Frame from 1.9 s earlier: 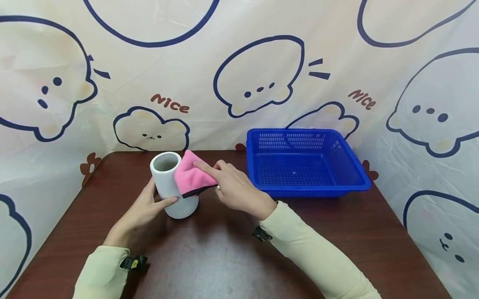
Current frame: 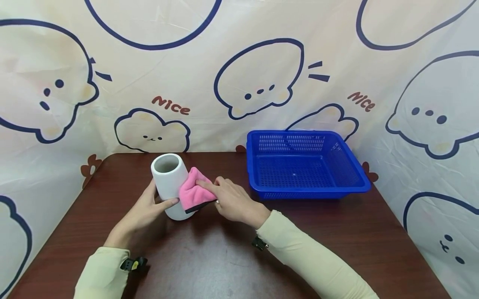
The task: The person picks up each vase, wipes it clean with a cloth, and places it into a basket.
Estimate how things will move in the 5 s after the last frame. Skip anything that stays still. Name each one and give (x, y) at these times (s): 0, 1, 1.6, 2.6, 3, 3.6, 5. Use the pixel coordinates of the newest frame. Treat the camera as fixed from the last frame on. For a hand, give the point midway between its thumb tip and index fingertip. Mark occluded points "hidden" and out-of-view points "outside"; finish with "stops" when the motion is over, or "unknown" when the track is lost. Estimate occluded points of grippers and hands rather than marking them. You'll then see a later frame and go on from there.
pink cloth with black trim: (195, 190) (200, 200) (201, 205) (202, 208) (205, 206) (208, 207) (228, 218)
right hand: (202, 191) (204, 202) (205, 205) (206, 208) (211, 206) (214, 205) (236, 216)

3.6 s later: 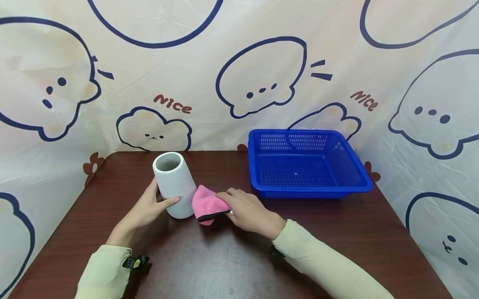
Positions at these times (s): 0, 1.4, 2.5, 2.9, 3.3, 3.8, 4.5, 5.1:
pink cloth with black trim: (210, 205) (229, 217) (247, 238) stops
right hand: (216, 203) (238, 215) (235, 232) (236, 235) (236, 236) (242, 230) (253, 220) (272, 202)

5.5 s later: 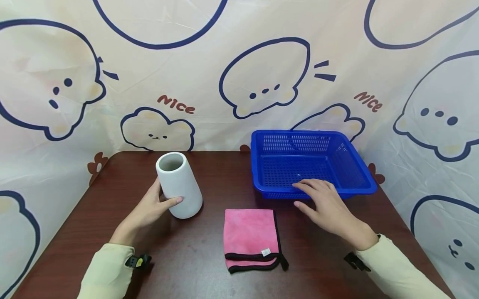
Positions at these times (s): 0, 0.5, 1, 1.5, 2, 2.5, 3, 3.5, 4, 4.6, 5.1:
white ceramic vase: (179, 186) (179, 186) (180, 185) (179, 185) (182, 184) (185, 172) (191, 163) (198, 154) (211, 148) (230, 140) (247, 136)
left hand: (174, 182) (174, 181) (174, 181) (174, 180) (177, 180) (180, 169) (186, 160) (193, 152) (207, 146) (225, 138) (242, 133)
right hand: (289, 195) (303, 189) (306, 190) stops

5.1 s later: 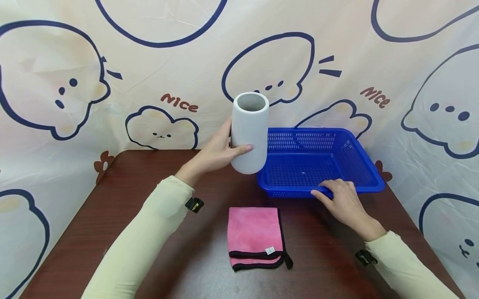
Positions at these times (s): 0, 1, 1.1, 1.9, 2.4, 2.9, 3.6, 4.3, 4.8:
white ceramic vase: (250, 134) (281, 137) (284, 137) (300, 146) (306, 153) (308, 160) (302, 166) (301, 171) (300, 172)
left hand: (245, 131) (275, 133) (277, 133) (295, 141) (304, 149) (308, 155) (311, 165) (310, 170) (304, 173)

